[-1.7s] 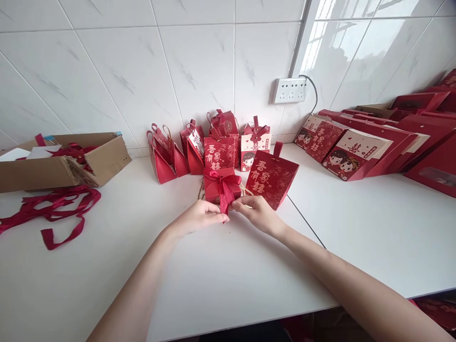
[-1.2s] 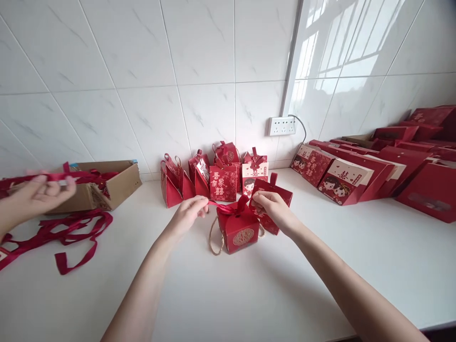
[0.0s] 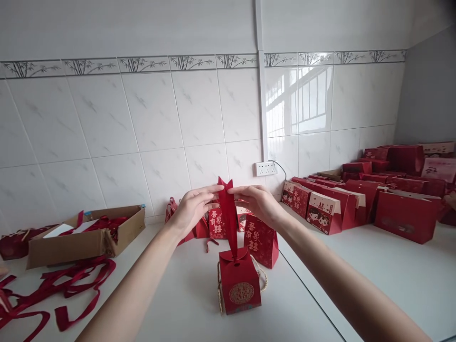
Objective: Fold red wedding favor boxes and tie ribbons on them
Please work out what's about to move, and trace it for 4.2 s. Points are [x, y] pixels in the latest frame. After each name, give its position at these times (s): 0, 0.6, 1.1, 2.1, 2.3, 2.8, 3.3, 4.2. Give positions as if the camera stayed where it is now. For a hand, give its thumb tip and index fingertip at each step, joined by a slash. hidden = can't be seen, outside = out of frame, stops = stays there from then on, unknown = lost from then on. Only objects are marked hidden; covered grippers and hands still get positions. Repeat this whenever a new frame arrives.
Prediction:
red satin ribbon: [231, 223] [235, 265] [245, 269] [232, 267] [231, 268] [232, 267] [224, 253] [214, 269]
left hand: [215, 194]/[224, 187] [183, 207]/[185, 212] [238, 277]/[229, 268] [226, 259]/[228, 267] [225, 258]/[227, 265] [229, 262]/[230, 266] [202, 227]/[197, 230] [186, 224]/[185, 222]
right hand: [239, 189]/[229, 192] [266, 196]/[278, 214] [248, 272]/[258, 279] [240, 263]/[239, 264] [238, 266]/[236, 265] [235, 266]/[239, 266] [247, 230]/[251, 238] [253, 246]/[263, 262]

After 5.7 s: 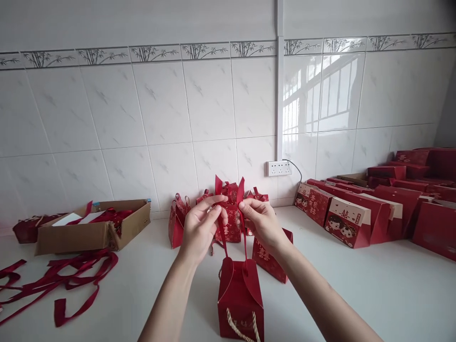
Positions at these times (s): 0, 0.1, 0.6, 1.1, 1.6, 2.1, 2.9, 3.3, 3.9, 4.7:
red favor box with gold rope handles: [240, 299] [239, 292] [239, 270] [233, 270] [234, 282] [234, 291] [231, 295] [231, 298] [239, 316] [249, 329]
red satin ribbon: [231, 217] [231, 212] [233, 211] [231, 209] [238, 215] [227, 221] [227, 233] [232, 230] [235, 283] [237, 293]
left hand: [223, 206]/[224, 197] [224, 205]/[226, 197] [233, 206]/[229, 196] [224, 203]/[223, 209] [242, 221]/[245, 235] [225, 201]/[228, 217] [229, 232]/[234, 242] [223, 230]/[228, 233] [163, 281]/[158, 287] unknown
right hand: [239, 204]/[238, 212] [237, 203]/[235, 213] [244, 199]/[241, 210] [240, 202]/[239, 214] [236, 218]/[244, 222] [229, 238]/[235, 240] [232, 239]/[226, 243] [241, 220]/[243, 212] [306, 257]/[314, 249] [256, 286]/[262, 304]

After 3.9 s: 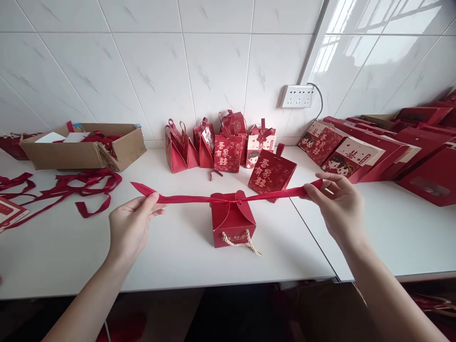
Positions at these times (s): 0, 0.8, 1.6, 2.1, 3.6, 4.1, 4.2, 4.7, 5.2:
red favor box with gold rope handles: [233, 220] [240, 228] stops
red satin ribbon: [231, 199] [231, 206] [236, 217] [234, 216] [234, 207] [236, 210] stops
right hand: [305, 183]/[314, 178] [250, 202]/[251, 214] [262, 221]/[269, 220] [249, 220]/[248, 222] [233, 215]/[242, 205] [236, 207]/[249, 207] [236, 207]/[249, 208] [238, 206]/[245, 207] [246, 215]/[247, 211]

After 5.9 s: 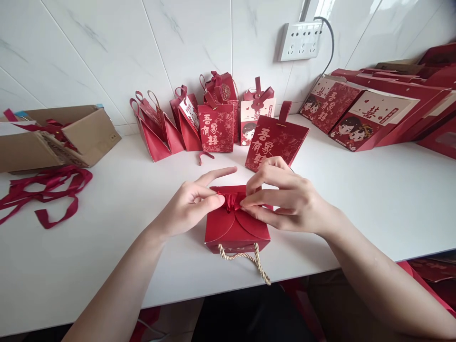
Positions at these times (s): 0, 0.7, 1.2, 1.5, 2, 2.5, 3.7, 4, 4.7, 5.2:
red satin ribbon: [232, 202] [236, 225] [238, 234] [236, 243] [241, 232] [242, 230] [240, 229] [240, 233] [239, 235] [244, 238]
left hand: [220, 196]/[204, 223] [204, 236]/[211, 248] [215, 246]/[218, 253] [214, 256]/[215, 269] [218, 253]/[246, 227] [219, 251]/[244, 219] [233, 235]/[243, 217] [218, 235]/[212, 228] [214, 234]/[195, 256] [216, 240]/[203, 255]
right hand: [248, 203]/[246, 210] [280, 214]/[270, 226] [223, 238]/[231, 227] [226, 234]/[223, 225] [218, 199]/[211, 187] [263, 221]/[290, 229] [275, 252]/[262, 246] [270, 237]/[300, 264] [264, 249]/[284, 246] [267, 222]/[277, 212]

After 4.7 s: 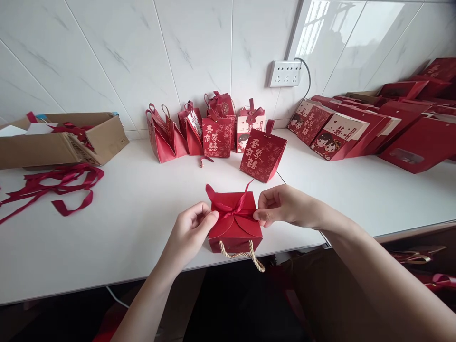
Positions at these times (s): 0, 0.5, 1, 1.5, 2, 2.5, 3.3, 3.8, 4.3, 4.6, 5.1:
left hand: [215, 211]/[201, 227] [217, 216]/[206, 226] [216, 222]/[222, 224] [218, 222]/[240, 214] [217, 223]/[241, 210] [219, 223]/[241, 212] [221, 225]/[247, 210] [221, 218]/[245, 207] [217, 216]/[224, 194] [218, 217]/[205, 239] [217, 215]/[206, 234]
right hand: [251, 220]/[266, 219] [253, 199]/[261, 197] [227, 212]/[228, 210] [221, 203]/[219, 206] [242, 178]/[246, 187] [254, 204]/[260, 206] [229, 187]/[242, 192] [256, 199]/[277, 222] [259, 210]/[274, 227] [263, 206]/[274, 229] [263, 205]/[277, 227]

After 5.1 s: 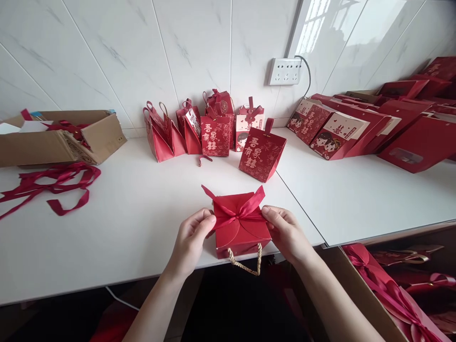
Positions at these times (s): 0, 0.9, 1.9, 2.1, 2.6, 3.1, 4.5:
red favor box with gold rope handles: [242, 226] [242, 226] [233, 226] [233, 225] [230, 222] [226, 223] [222, 223]
red satin ribbon: [238, 216] [238, 214] [233, 211] [233, 211] [235, 208] [235, 208] [219, 210]
left hand: [215, 215]/[204, 234] [214, 192]/[218, 192] [219, 198]/[218, 193] [203, 194]/[201, 191] [226, 237]/[192, 201] [209, 209]/[211, 199] [201, 231]/[194, 257]
right hand: [262, 206]/[276, 227] [256, 186]/[254, 195] [246, 188]/[250, 196] [250, 198]/[255, 204] [273, 213]/[255, 211] [262, 199]/[252, 203] [255, 225]/[261, 230]

